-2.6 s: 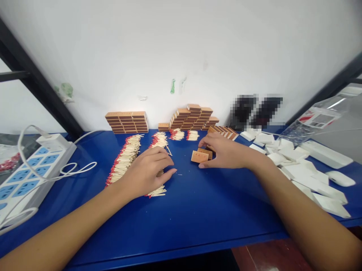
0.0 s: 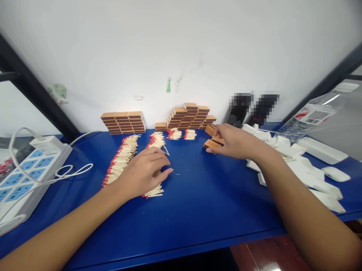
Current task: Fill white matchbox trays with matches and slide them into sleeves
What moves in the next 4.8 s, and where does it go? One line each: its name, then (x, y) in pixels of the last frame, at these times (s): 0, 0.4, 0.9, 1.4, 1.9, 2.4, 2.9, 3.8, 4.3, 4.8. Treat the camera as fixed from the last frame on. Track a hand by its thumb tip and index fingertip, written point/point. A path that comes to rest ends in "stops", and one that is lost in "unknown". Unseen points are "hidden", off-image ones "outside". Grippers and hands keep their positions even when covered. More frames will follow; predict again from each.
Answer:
orange matchbox: (210, 147) (210, 146) (193, 147) (174, 164) (178, 167) (178, 167) (179, 167) (212, 157) (218, 146) (217, 144)
orange matchbox: (214, 144) (214, 143) (198, 145) (180, 162) (184, 165) (183, 165) (186, 165) (237, 181) (237, 181) (228, 161)
left hand: (172, 169)/(171, 168) (172, 170)/(171, 168) (172, 168)/(172, 158) (174, 172)/(173, 150) (174, 176)/(174, 150) (174, 174)/(175, 149) (173, 172)/(174, 147) (174, 164)/(169, 155) stops
right hand: (208, 149)/(217, 140) (204, 150)/(215, 139) (189, 154)/(186, 132) (177, 175)/(170, 143) (180, 186)/(170, 145) (179, 183)/(170, 155) (183, 176)/(178, 157) (208, 166)/(215, 157) (217, 152)/(218, 143) unknown

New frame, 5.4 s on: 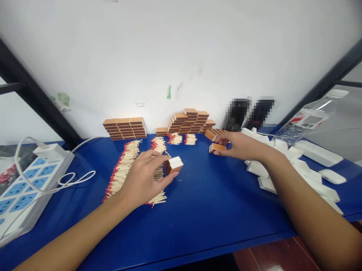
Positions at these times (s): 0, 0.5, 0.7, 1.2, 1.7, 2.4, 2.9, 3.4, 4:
pair of orange matchboxes: (174, 164) (174, 164) (174, 164) (174, 163) (175, 163) (185, 166) (222, 162) (223, 158) (222, 156)
left hand: (177, 170)/(172, 161) (177, 170)/(172, 162) (177, 170)/(172, 161) (178, 170)/(171, 159) (179, 169)/(170, 162) (183, 176)/(177, 160) (177, 170)/(175, 159) stops
right hand: (215, 153)/(216, 148) (214, 154)/(218, 149) (215, 154)/(218, 147) (190, 164)/(187, 150) (177, 174)/(173, 159) (189, 175)/(196, 170) (224, 171)/(225, 160) (227, 164)/(228, 154) (220, 163)/(214, 140)

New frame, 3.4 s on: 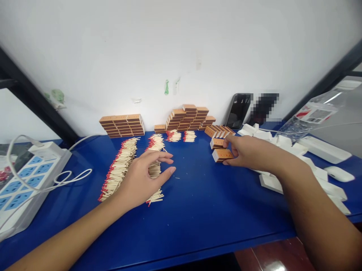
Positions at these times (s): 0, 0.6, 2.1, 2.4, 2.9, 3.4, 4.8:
pair of orange matchboxes: (223, 155) (222, 153) (222, 149) (221, 148) (221, 148) (222, 148) (224, 149)
left hand: (173, 168)/(173, 157) (173, 168)/(173, 157) (219, 156)/(206, 155) (220, 155)/(210, 153) (219, 155)/(210, 152) (219, 154)/(211, 152) (192, 196)/(200, 190)
right hand: (226, 161)/(228, 152) (219, 161)/(214, 137) (224, 160)/(234, 156) (221, 160)/(223, 155) (221, 160)/(222, 154) (221, 161)/(221, 154) (244, 141)/(249, 138)

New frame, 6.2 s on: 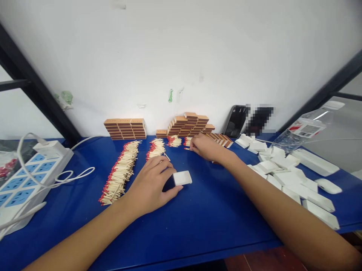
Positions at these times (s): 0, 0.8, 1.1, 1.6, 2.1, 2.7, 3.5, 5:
red-tipped match: (188, 149) (191, 163) (191, 164) (182, 166) (183, 182) (183, 182) hidden hidden
left hand: (181, 185)/(179, 176) (180, 184)/(177, 175) (179, 182)/(176, 173) (178, 180)/(173, 170) (180, 182)/(176, 172) (183, 187)/(178, 177) (179, 183)/(175, 173) (180, 186)/(175, 175)
right hand: (192, 147)/(193, 150) (193, 162)/(195, 164) (193, 162)/(195, 165) (187, 164)/(189, 168) (185, 166)/(185, 169) (192, 151)/(191, 149) (190, 156)/(193, 159) (192, 151)/(189, 147)

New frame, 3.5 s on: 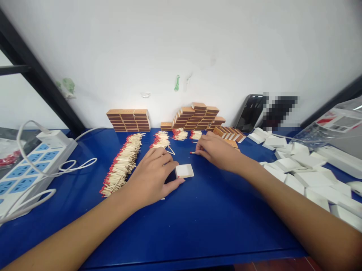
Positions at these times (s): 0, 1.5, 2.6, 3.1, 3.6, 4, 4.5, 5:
right hand: (196, 150)/(199, 153) (199, 144)/(196, 141) (184, 163)/(186, 169) (197, 144)/(196, 145) (200, 142)/(200, 144) (195, 142)/(199, 145) (196, 144)/(199, 148) (197, 143)/(197, 148)

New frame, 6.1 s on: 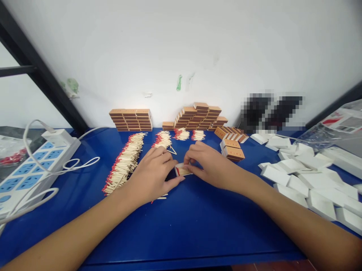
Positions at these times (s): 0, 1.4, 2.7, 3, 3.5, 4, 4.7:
red-tipped match: hidden (196, 153) (185, 167) hidden hidden hidden hidden
red-tipped match: hidden hidden hidden hidden (197, 143) (187, 159) hidden
right hand: (186, 163)/(188, 166) (198, 153)/(202, 155) (187, 165)/(189, 169) (194, 150)/(195, 152) (200, 143)/(200, 144) (189, 156)/(192, 160) (200, 141)/(198, 140)

